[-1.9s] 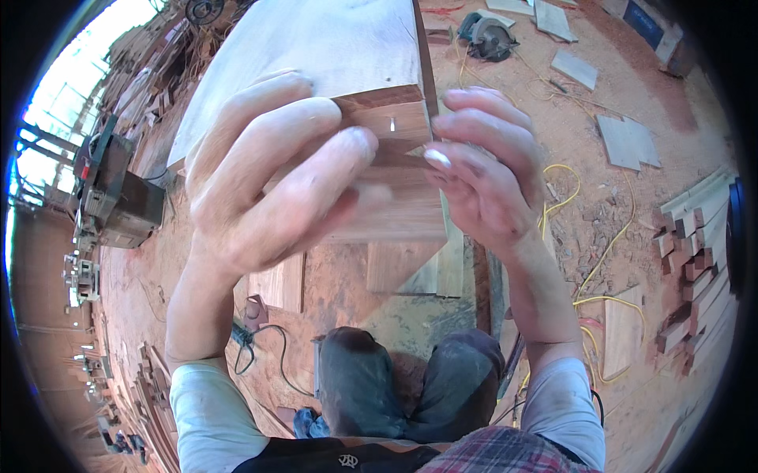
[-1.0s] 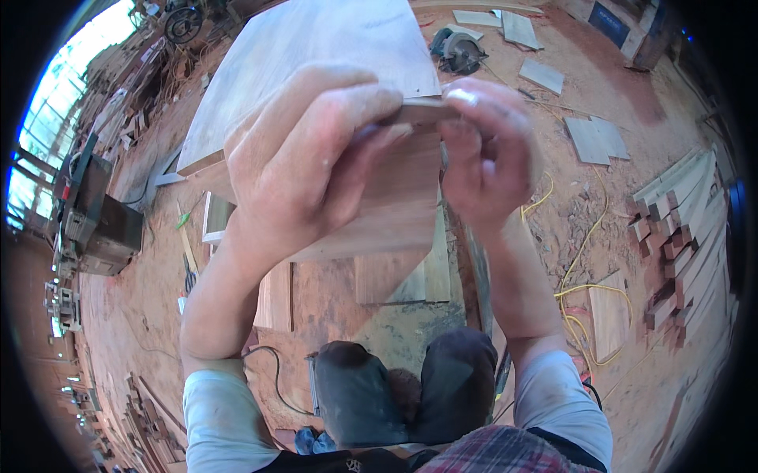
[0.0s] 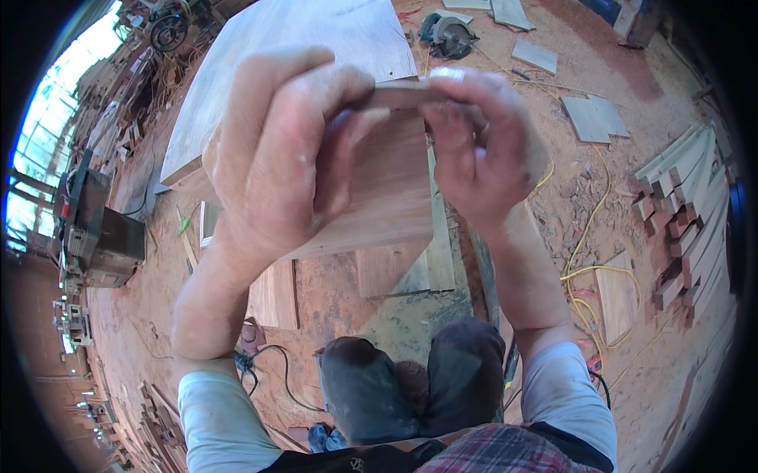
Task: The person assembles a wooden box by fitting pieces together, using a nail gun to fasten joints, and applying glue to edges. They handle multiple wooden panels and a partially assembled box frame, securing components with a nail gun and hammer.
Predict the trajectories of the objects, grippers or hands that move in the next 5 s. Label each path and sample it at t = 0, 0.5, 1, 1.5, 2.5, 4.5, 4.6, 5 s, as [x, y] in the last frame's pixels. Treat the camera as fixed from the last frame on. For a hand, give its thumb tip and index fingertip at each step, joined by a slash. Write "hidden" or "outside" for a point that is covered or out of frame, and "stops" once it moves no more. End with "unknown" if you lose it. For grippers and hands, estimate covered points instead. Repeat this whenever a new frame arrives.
blue nail gun: [322, 376] hidden hidden hidden hidden [334, 373] [336, 373] [288, 366]
small wooden strip: [397, 96] [397, 137] [402, 106] [399, 124] [389, 87] hidden hidden hidden
left hand: [356, 113]/[350, 77] [359, 140]/[372, 110] [359, 111]/[361, 80] [362, 123]/[368, 97] [345, 98]/[344, 64] [361, 381]/[353, 376] [365, 380]/[358, 375] [300, 367]/[295, 357]
right hand: [413, 113]/[428, 87] [414, 142]/[423, 124] [413, 115]/[432, 90] [411, 125]/[425, 102] [425, 98]/[421, 72] unknown

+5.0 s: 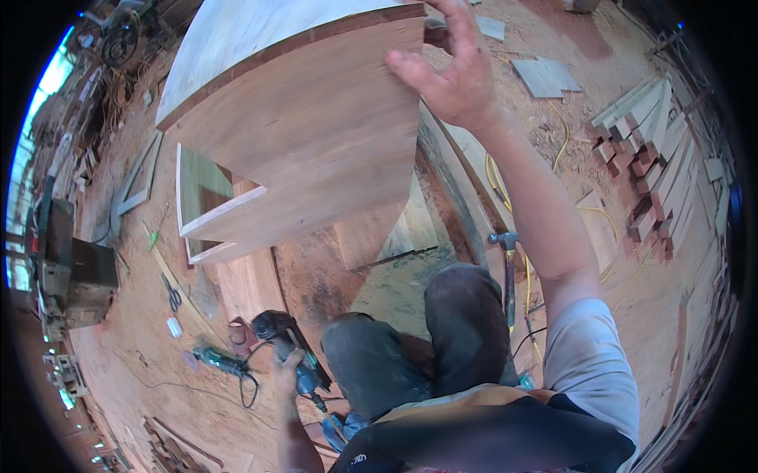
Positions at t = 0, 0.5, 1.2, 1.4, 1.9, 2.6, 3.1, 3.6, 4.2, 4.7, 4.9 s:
blue nail gun: [290, 352] [61, 247] outside outside outside outside [118, 10] hidden [57, 127] [62, 109] [41, 160]
left hand: [301, 354]/[293, 345] [67, 339]/[72, 311] unknown
right hand: [396, 58]/outside [360, 82]/outside [355, 76]/outside [355, 77]/outside [356, 79]/outside [357, 77]/outside [360, 76]/outside [364, 68]/outside [364, 70]/outside [367, 68]/outside [367, 64]/outside

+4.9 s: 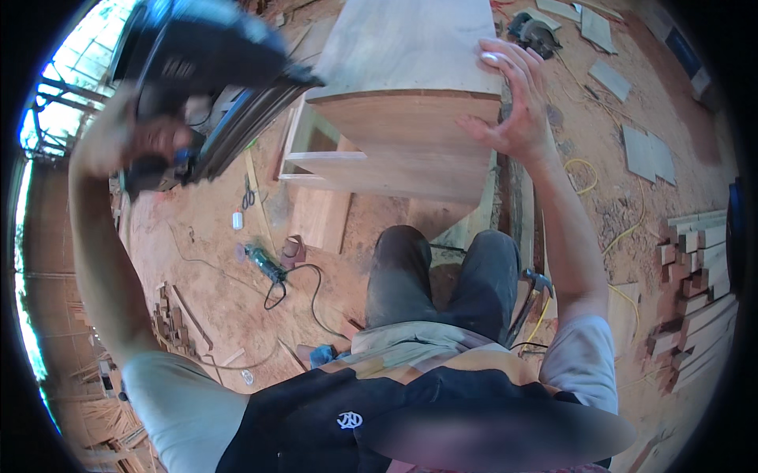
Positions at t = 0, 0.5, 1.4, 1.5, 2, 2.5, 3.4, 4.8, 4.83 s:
wooden box frame: [403, 106] [403, 106] [403, 106] [403, 106] [403, 106] [403, 106] [403, 106] [399, 87] [400, 88]
blue nail gun: [207, 89] [317, 271] [350, 316] [344, 312] stops
claw hammer: [527, 302] [527, 302] [527, 302] [527, 302] [531, 307] [578, 281] [400, 155] [276, 196] [275, 199]
left hand: [183, 130]/[191, 101] [326, 284]/[315, 271] [360, 305]/[355, 300] [349, 286]/[346, 285] [356, 265]/[355, 262] [402, 278]/[404, 262] [395, 132]/[384, 125] [276, 170]/[275, 185] [275, 174]/[275, 189]
right hand: [463, 110]/[489, 54] [459, 95]/[485, 59] [515, 134]/[520, 101] [555, 160]/[570, 126] [516, 324]/[528, 325] [550, 304]/[562, 299] [471, 29]/[497, 43] [474, 35]/[495, 47] [476, 37]/[497, 50]

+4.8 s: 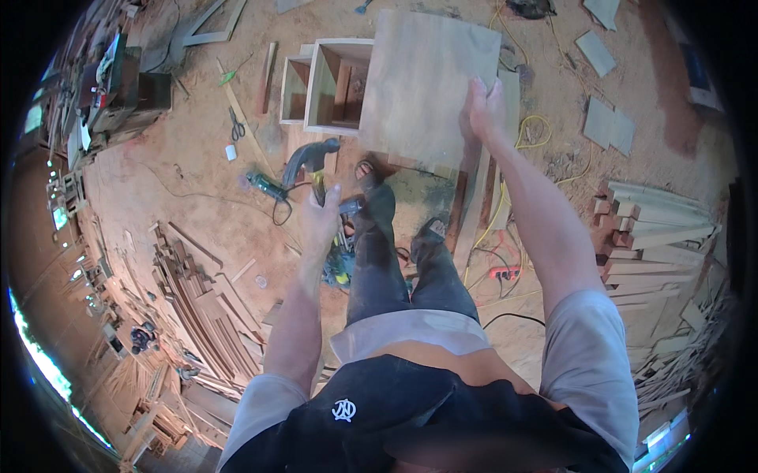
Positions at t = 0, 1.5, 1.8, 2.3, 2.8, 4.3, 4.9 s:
wooden box frame: [405, 89] [422, 100] [443, 65] [367, 35] [322, 78] [271, 94] [240, 124]
claw hammer: [317, 180] [326, 140] [392, 162] [519, 134] [453, 78] [304, 294] [285, 197]
left hand: [337, 187]/[334, 191] [330, 117]/[324, 116] [381, 127]/[372, 127] [423, 121]/[427, 124] [394, 96]/[401, 97] [297, 278]/[296, 278] [283, 203]/[281, 200]
right hand: [477, 81]/[490, 75] [522, 46]/[517, 56] unknown

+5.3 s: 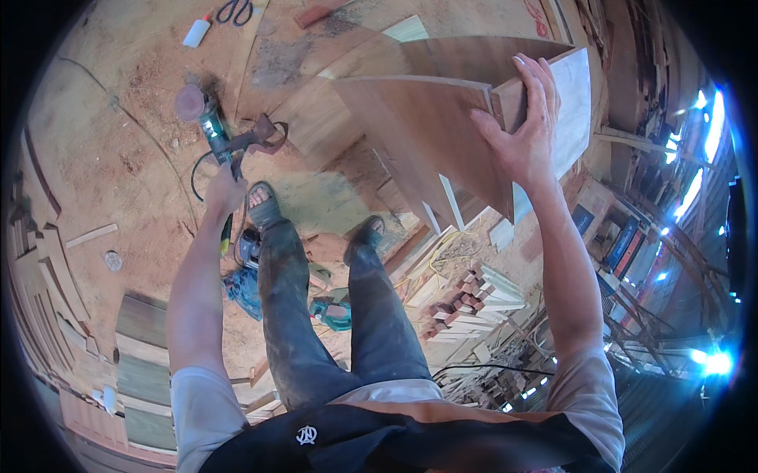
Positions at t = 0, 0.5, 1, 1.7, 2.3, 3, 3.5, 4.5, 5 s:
blue nail gun: [246, 251] [246, 251] [258, 248] [248, 280] [387, 256] [467, 290] [481, 294] [502, 279] [507, 277]
claw hammer: [235, 171] [245, 174] [199, 193] stops
left hand: [243, 180]/[232, 169] [243, 194]/[237, 183] [265, 251]/[260, 247] [269, 287]/[254, 283] [419, 303]/[406, 280] [463, 310]/[451, 300] [494, 317]/[473, 297] [545, 306]/[539, 254] [537, 326]/[528, 283]
right hand: [480, 109]/[517, 59] [506, 98]/[503, 66] unknown

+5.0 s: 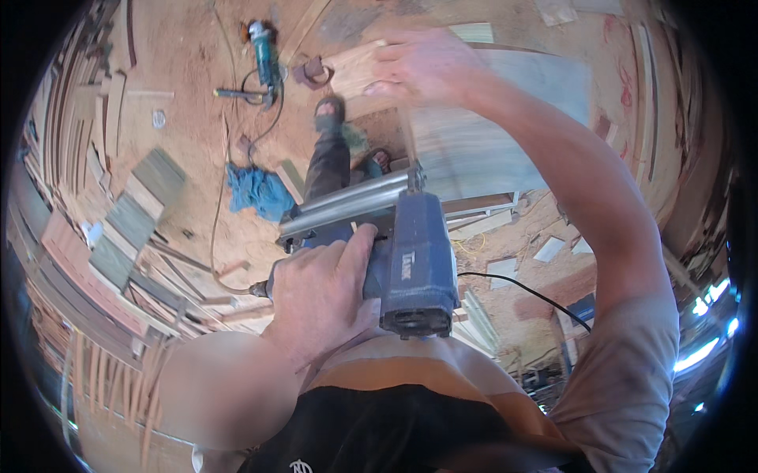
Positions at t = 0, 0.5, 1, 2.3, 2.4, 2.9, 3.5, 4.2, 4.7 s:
blue nail gun: [397, 248] [370, 245] [392, 194] [304, 205] [301, 199] [301, 180] [302, 136] [279, 104] [239, 160]
left hand: [369, 289]/[366, 231] [345, 281]/[342, 221] [342, 238]/[353, 169] [285, 245]/[282, 191] [282, 240]/[278, 183] [284, 212]/[284, 150] [279, 194]/[281, 153] [283, 158]/[271, 131] [254, 209]/[245, 192]
right hand: [372, 88]/[392, 76] [388, 63]/[384, 53] [384, 53]/[380, 47] [409, 50]/[391, 12] [413, 57]/[398, 16] [462, 47]/[493, 9] [464, 43]/[513, 19] [465, 42]/[512, 20] [417, 111]/[482, 92]

